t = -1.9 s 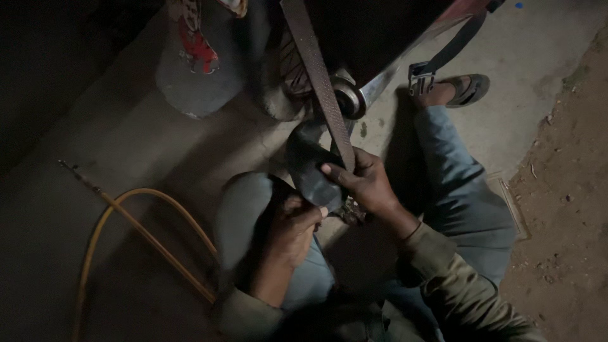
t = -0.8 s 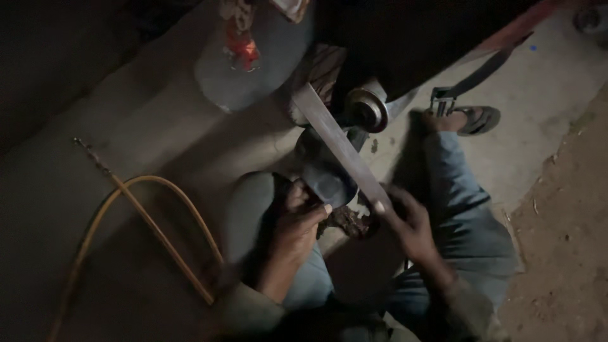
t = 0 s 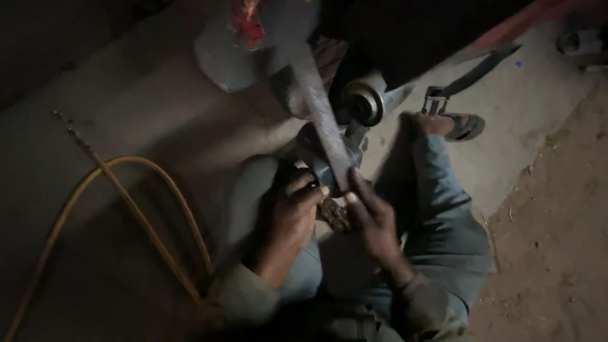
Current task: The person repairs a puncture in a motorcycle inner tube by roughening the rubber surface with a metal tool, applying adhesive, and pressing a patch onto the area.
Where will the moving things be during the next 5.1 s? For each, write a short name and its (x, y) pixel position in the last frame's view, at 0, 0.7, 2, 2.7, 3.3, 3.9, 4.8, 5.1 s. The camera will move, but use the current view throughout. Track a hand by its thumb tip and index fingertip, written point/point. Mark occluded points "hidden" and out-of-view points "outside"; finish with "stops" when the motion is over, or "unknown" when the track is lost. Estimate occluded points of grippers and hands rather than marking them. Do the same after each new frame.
flat metal file: (322, 119) (359, 188) (327, 161) (332, 123) (337, 140) (352, 184) (310, 123) (351, 215)
right hand: (358, 214)/(362, 190) (395, 237)/(396, 225) (356, 231)/(360, 202) (368, 214)/(370, 191) (370, 212)/(373, 190) (385, 243)/(385, 220) (346, 200)/(348, 177) (381, 254)/(382, 230)

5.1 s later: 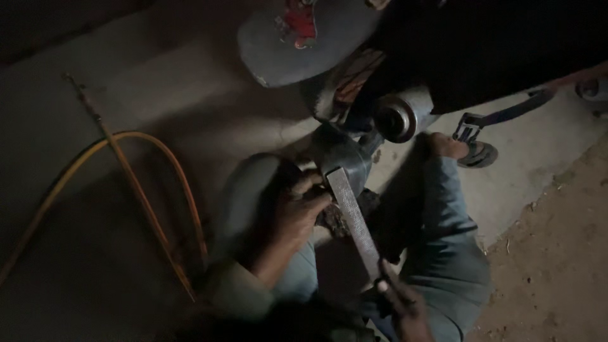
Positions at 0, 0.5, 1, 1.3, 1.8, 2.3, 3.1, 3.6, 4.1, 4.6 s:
flat metal file: (354, 226) (362, 212) (360, 186) (338, 148) (343, 183) (346, 217) (345, 117) (338, 124) (339, 140) (348, 183)
black rubber inner tube: (340, 158) (338, 160) (335, 169) (346, 172) (348, 171) (348, 167) (336, 167) (334, 167) (344, 169) (340, 168)
left hand: (330, 194)/(328, 179) (330, 193)/(327, 184) (332, 198)/(330, 189) (339, 202)/(337, 201) (337, 201)/(330, 208) (334, 200)/(339, 194) (338, 202)/(338, 197) (333, 203)/(333, 190) (335, 204)/(337, 193) (337, 203)/(340, 196)
right hand: (379, 270)/(383, 246) (388, 268)/(390, 243) (385, 253)/(387, 228) (356, 228)/(362, 204) (362, 253)/(367, 229) (368, 272)/(372, 252) (362, 213)/(367, 192) (359, 211)/(364, 190) (357, 226)/(364, 202) (361, 252)/(367, 231)

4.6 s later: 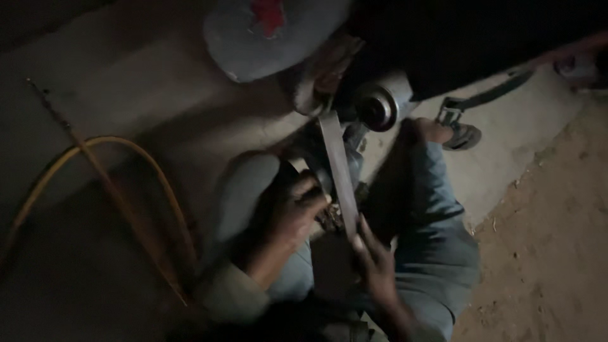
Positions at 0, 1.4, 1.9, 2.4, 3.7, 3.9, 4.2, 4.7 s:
flat metal file: (340, 176) (354, 161) (345, 137) (339, 120) (354, 217) (326, 161) (350, 186) (348, 158)
left hand: (329, 197)/(332, 190) (320, 197)/(316, 180) (321, 199)/(319, 184) stops
right hand: (357, 243)/(363, 222) (379, 228)/(381, 205) (369, 213)/(374, 190) (360, 208)/(367, 186) (380, 270)/(382, 246) (350, 232)/(355, 208) (381, 243)/(379, 218) (374, 230)/(378, 205)

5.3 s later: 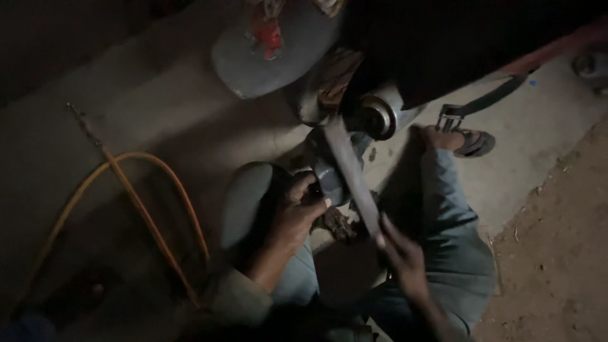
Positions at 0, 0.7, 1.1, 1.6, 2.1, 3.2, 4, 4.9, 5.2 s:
flat metal file: (354, 179) (356, 226) (342, 148) (336, 114) (331, 120) (324, 144) (334, 214) (389, 240) (416, 212)
black rubber inner tube: (330, 168) (335, 162) (324, 169) (322, 171) (326, 168) (331, 171) (311, 173) (331, 182) (350, 188)
left hand: (327, 200)/(325, 178) (328, 202)/(330, 187) (327, 201)/(323, 195) (327, 203)/(330, 191) (331, 203)/(331, 199) (332, 203)/(330, 200) (298, 189)/(304, 190) (294, 214)/(281, 222) (317, 199)/(329, 195)
right hand: (382, 239)/(385, 217) (384, 271)/(385, 251) (367, 221)/(372, 197) (360, 197)/(365, 177) (354, 201)/(360, 179) (352, 220)/(358, 198) (372, 262)/(366, 239) (387, 284)/(388, 281) (394, 208)/(399, 206)

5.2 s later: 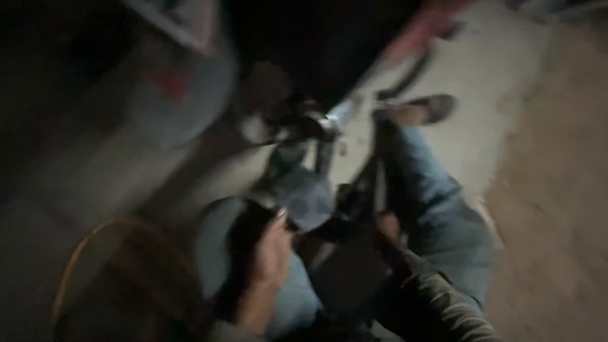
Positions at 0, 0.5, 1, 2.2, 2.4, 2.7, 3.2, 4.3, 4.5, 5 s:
black rubber inner tube: (302, 195) (281, 203) (272, 214) (292, 188) (293, 186) (289, 189) (276, 191) stops
red and white adhesive tube: (457, 214) (457, 214) (457, 214) (389, 243) (345, 251) (315, 244) (299, 239) (290, 245) (293, 245) (310, 252)
left hand: (273, 219)/(286, 209) (263, 233)/(276, 230) (240, 257)/(250, 256) (273, 217)/(270, 206) (282, 220)/(278, 206) (288, 227)/(283, 206) (268, 224)/(267, 203) (269, 222)/(264, 204) (273, 226)/(267, 206) (280, 229)/(273, 198)
right hand: (358, 193)/(364, 189) (358, 194)/(361, 189) (459, 219)/(458, 219) (423, 257)/(420, 230) (392, 275)/(376, 235) (365, 265)/(354, 235) (344, 246)/(349, 234) (333, 202)/(315, 205) (335, 199)/(319, 207) (325, 217)/(317, 234)

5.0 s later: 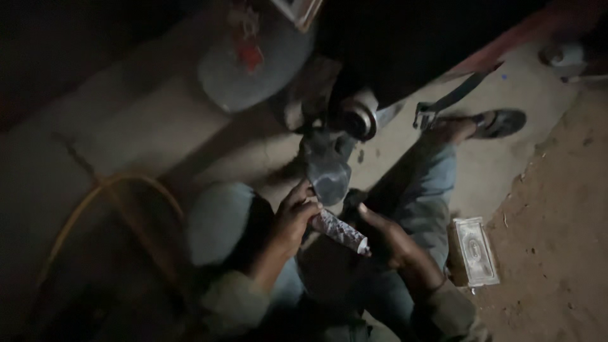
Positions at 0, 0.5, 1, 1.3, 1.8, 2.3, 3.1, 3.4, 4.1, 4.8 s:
black rubber inner tube: (327, 169) (332, 168) (342, 167) (335, 165) (338, 176) (337, 166) (341, 167) stops
red and white adhesive tube: (339, 231) (396, 209) (408, 166) (400, 172) (410, 170) (403, 173) (410, 180) (398, 181) (414, 172) (400, 177)
left hand: (318, 202)/(317, 174) (317, 184)/(324, 185) (329, 184)/(336, 185) (333, 184)/(338, 185) (333, 186)/(338, 194) (329, 186)/(335, 182) (329, 184)/(340, 182) (331, 187)/(339, 186) stops
right hand: (362, 204)/(348, 218) (396, 214)/(388, 216) (421, 165)/(417, 173) (415, 168)/(410, 180) (442, 167)/(428, 172) (432, 168)/(422, 179) (432, 180)/(421, 178) (424, 180)/(415, 177) (444, 168)/(429, 175) (430, 173)/(415, 180)

